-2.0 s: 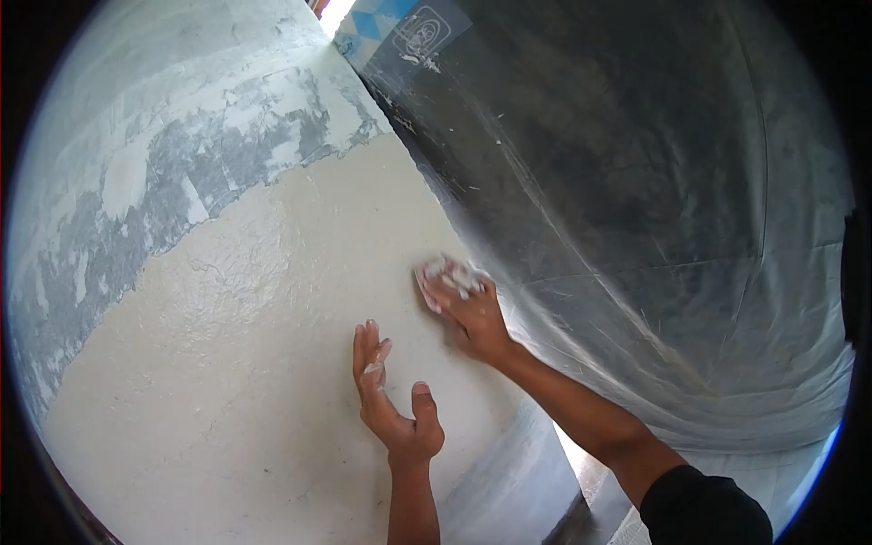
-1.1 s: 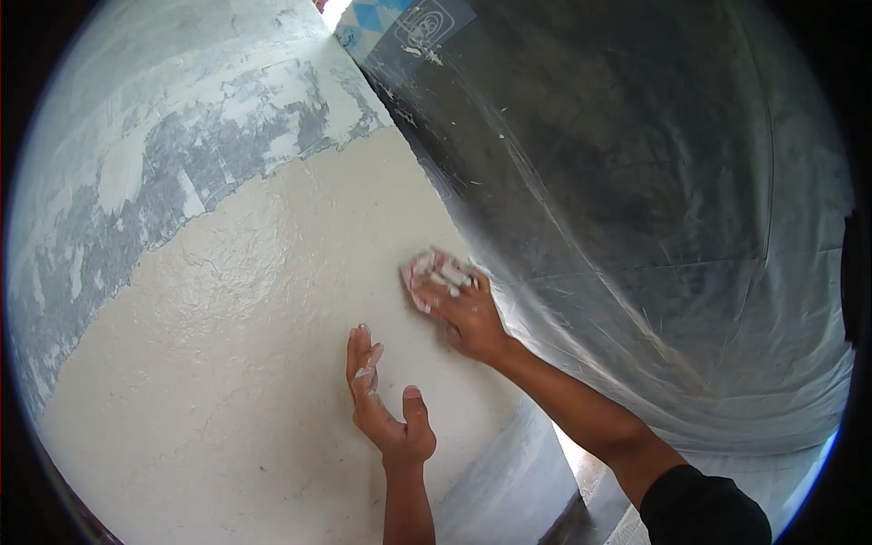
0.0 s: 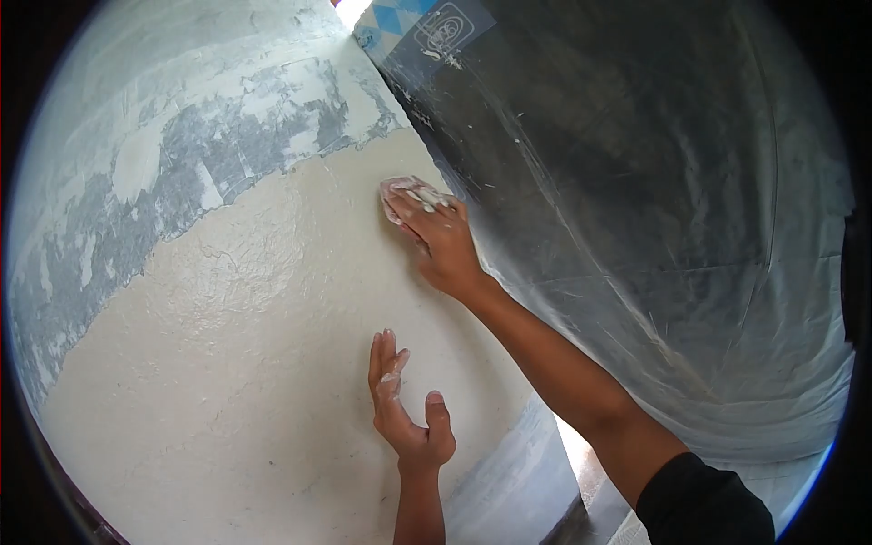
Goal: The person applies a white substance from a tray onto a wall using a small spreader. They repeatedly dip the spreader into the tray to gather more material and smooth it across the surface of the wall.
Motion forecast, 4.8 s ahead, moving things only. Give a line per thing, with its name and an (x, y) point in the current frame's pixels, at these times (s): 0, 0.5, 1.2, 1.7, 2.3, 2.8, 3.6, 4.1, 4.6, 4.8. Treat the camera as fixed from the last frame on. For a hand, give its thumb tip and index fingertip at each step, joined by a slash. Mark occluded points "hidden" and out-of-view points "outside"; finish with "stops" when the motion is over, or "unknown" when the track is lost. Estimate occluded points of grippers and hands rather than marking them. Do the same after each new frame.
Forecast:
pink plastic spreader: (407, 202) (410, 174) (446, 268) (444, 281) (489, 355) (639, 433) outside outside (625, 525) (621, 485)
left hand: (431, 390)/(400, 355) (428, 387)/(397, 353) (442, 388)/(413, 354) (447, 381)/(415, 345) (475, 392)/(448, 361) (606, 450)/(601, 425) (623, 544)/(632, 527) (618, 543)/(621, 528) (610, 509)/(602, 488) (598, 483)/(583, 458)
right hand: (416, 244)/(394, 211) (418, 209)/(391, 178) (450, 297)/(429, 271) (447, 305)/(427, 276) (493, 373)/(476, 351) (639, 448)/(642, 423) outside/(656, 544) outside/(627, 544) (631, 527)/(631, 519) (635, 489)/(628, 479)

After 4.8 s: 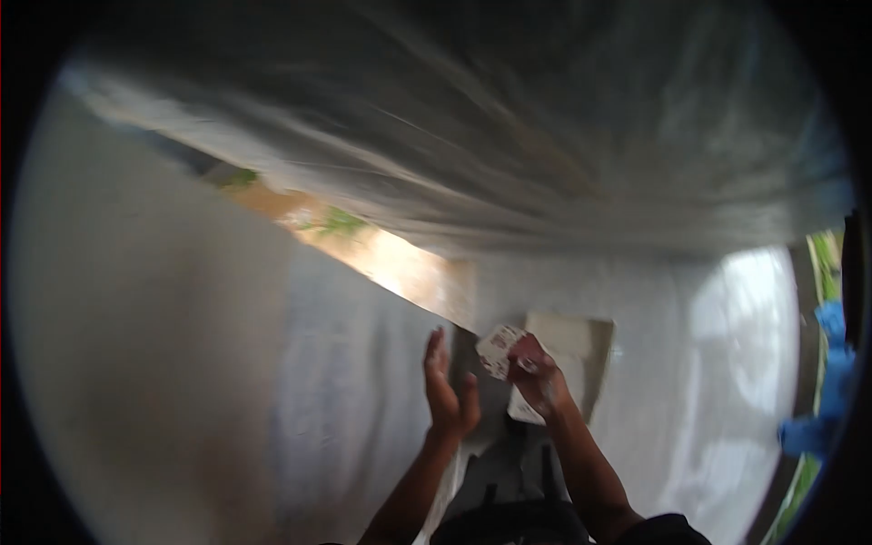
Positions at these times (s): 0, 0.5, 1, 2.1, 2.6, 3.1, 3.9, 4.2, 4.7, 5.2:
pink plastic spreader: (510, 353) (236, 233) (69, 171) (135, 182) (97, 154) (86, 157) (87, 187) (48, 149) (77, 175) (91, 214)
left hand: (475, 376)/(435, 338) (329, 438)/(240, 421) (174, 470)/(91, 447) (201, 488)/(120, 457) (214, 484)/(135, 461) (216, 501)/(137, 477) (211, 506)/(133, 467) (172, 495)/(97, 454) unknown
right hand: (533, 358)/(514, 338) (271, 282)/(227, 219) (107, 214)/(43, 188) (160, 218)/(106, 197) (128, 219)/(75, 158) (121, 208)/(63, 153) (115, 231)/(57, 199) unknown

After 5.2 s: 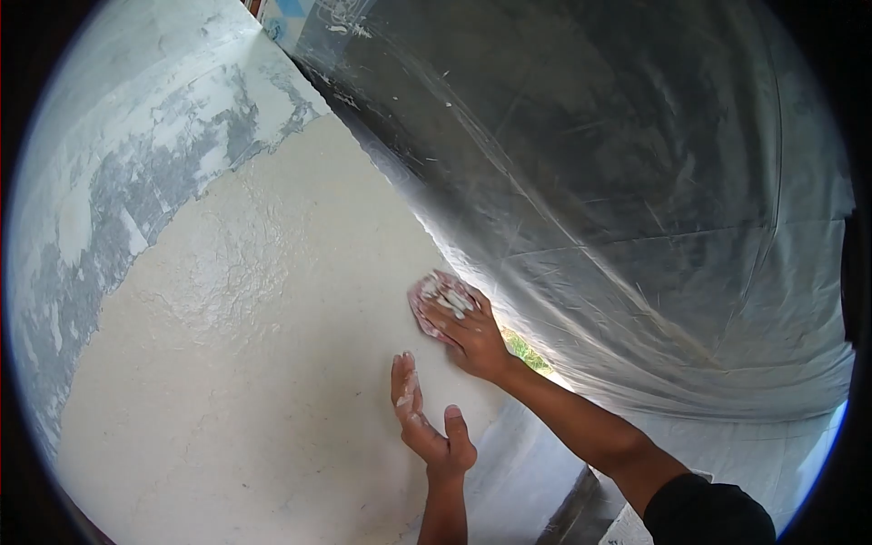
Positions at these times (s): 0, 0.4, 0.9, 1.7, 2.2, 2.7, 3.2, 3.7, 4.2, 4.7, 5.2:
pink plastic spreader: (440, 302) (437, 274) (587, 370) (666, 501) (645, 506) (631, 541) (662, 529) (651, 464) (546, 348) (446, 279) (463, 276)
left hand: (452, 404)/(411, 370) (460, 400)/(420, 366) (561, 413)/(542, 383) (635, 491)/(642, 471) (629, 505)/(636, 486) (627, 502)/(633, 483) (628, 493)/(629, 474) (612, 446)/(609, 425) (513, 407)/(491, 378) (475, 415)/(441, 385) (466, 421)/(438, 393)
right hand: (440, 322)/(413, 300) (438, 302)/(416, 272) (593, 393)/(586, 365) (664, 510)/(669, 493) (631, 519)/(637, 502) outside/(626, 535) (661, 534)/(657, 529) (663, 466)/(658, 457) (557, 372)/(551, 342) (461, 307)/(441, 276) (473, 304)/(454, 271)

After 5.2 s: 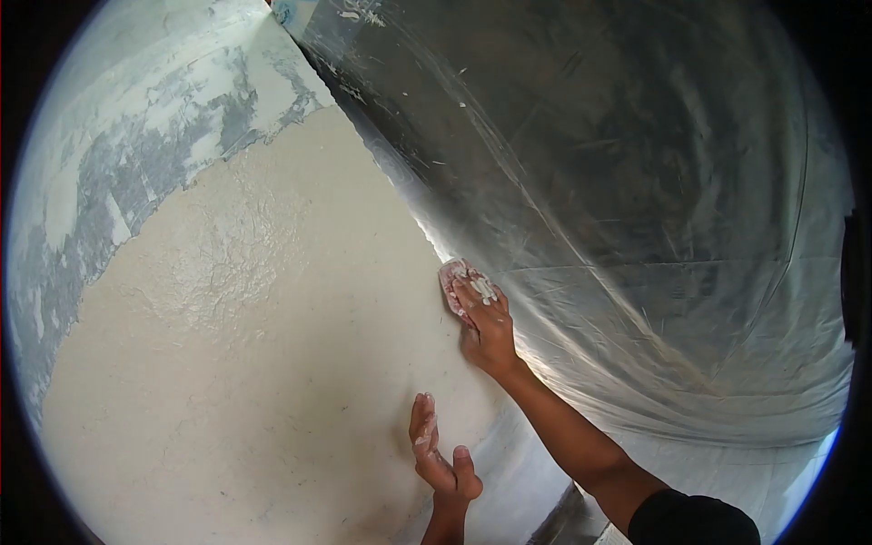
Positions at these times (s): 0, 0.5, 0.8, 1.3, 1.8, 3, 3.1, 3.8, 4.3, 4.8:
pink plastic spreader: (463, 289) (466, 312) (448, 296) (454, 319) (437, 284) (412, 297) (390, 255) (376, 285) (492, 370) (643, 485)
left hand: (459, 445)/(431, 414) (463, 447)/(433, 417) (464, 448)/(435, 418) (463, 449)/(432, 416) (450, 455)/(421, 423) (419, 435)/(381, 400) (418, 433)/(381, 396) (405, 444)/(365, 410) (467, 436)/(440, 402) (612, 499)/(612, 480)
right hand: (472, 319)/(455, 284) (471, 342)/(453, 302) (457, 331)/(435, 293) (460, 341)/(439, 307) (444, 329)/(427, 288) (416, 332)/(390, 300) (408, 305)/(377, 269) (387, 329)/(349, 304) (501, 401)/(476, 384) (642, 494)/(642, 477)

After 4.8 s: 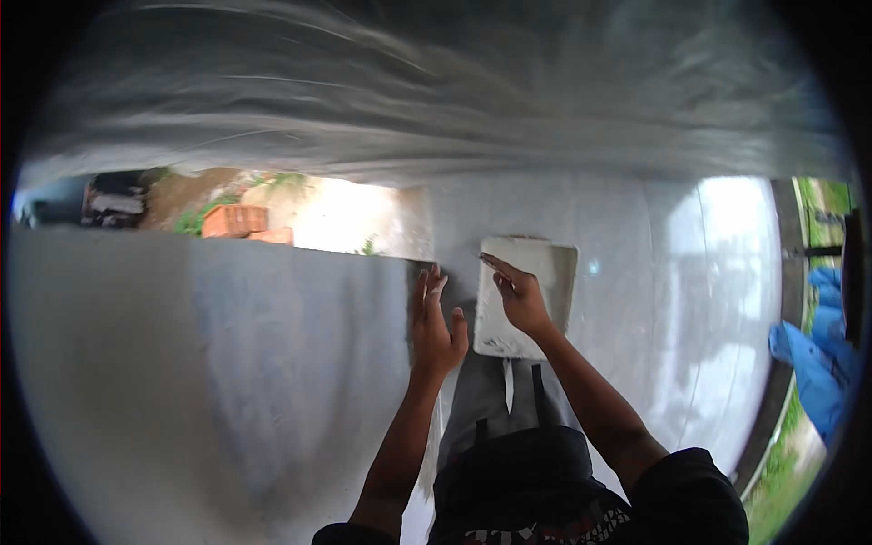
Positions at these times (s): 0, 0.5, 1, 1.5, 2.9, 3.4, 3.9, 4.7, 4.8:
pink plastic spreader: (495, 266) (521, 312) (492, 306) (503, 307) (525, 308) (496, 284) (473, 342) (616, 456) (613, 493)
left hand: (457, 309)/(441, 280) (495, 322)/(487, 296) (486, 321)/(471, 296) (479, 316)/(466, 293) (470, 324)/(429, 280) (480, 360)/(433, 364) (543, 457)/(487, 499) (683, 507)/outside (686, 526)/outside
right hand: (499, 278)/(486, 255) (519, 325)/(511, 305) (491, 325)/(483, 311) (506, 322)/(494, 312) (545, 315)/(537, 293) (528, 285)/(484, 257) (511, 278)/(450, 317) (691, 355)/(586, 458) (707, 382)/(609, 486)

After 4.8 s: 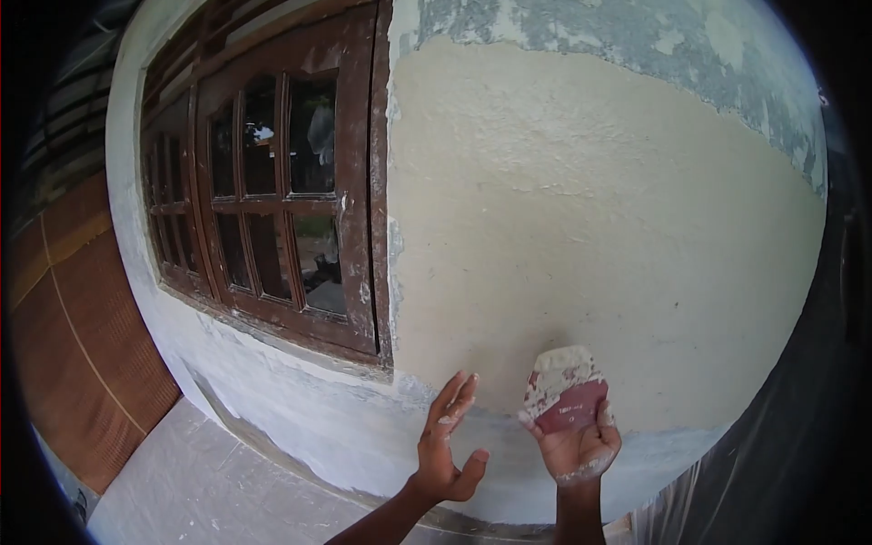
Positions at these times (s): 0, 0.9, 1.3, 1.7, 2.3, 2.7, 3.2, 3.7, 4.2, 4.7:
pink plastic spreader: (564, 391) (525, 264) (493, 225) (516, 231) (521, 235) (518, 238) (508, 218) (490, 218) (482, 257) (496, 268)
left hand: (496, 458)/(476, 408) (437, 383)/(410, 333) (416, 349)/(388, 301) (404, 344)/(377, 300) (399, 346)/(373, 302) (405, 348)/(378, 301) (399, 348)/(373, 302) (391, 353)/(372, 305) unknown
right hand: (617, 406)/(580, 377) (520, 318)/(498, 264) (498, 280)/(463, 238) (514, 281)/(484, 245) (513, 285)/(489, 243) (498, 282)/(489, 237) (483, 266)/(483, 220) (462, 255)/(476, 210) (454, 281)/(479, 239) (461, 298)/(482, 261)

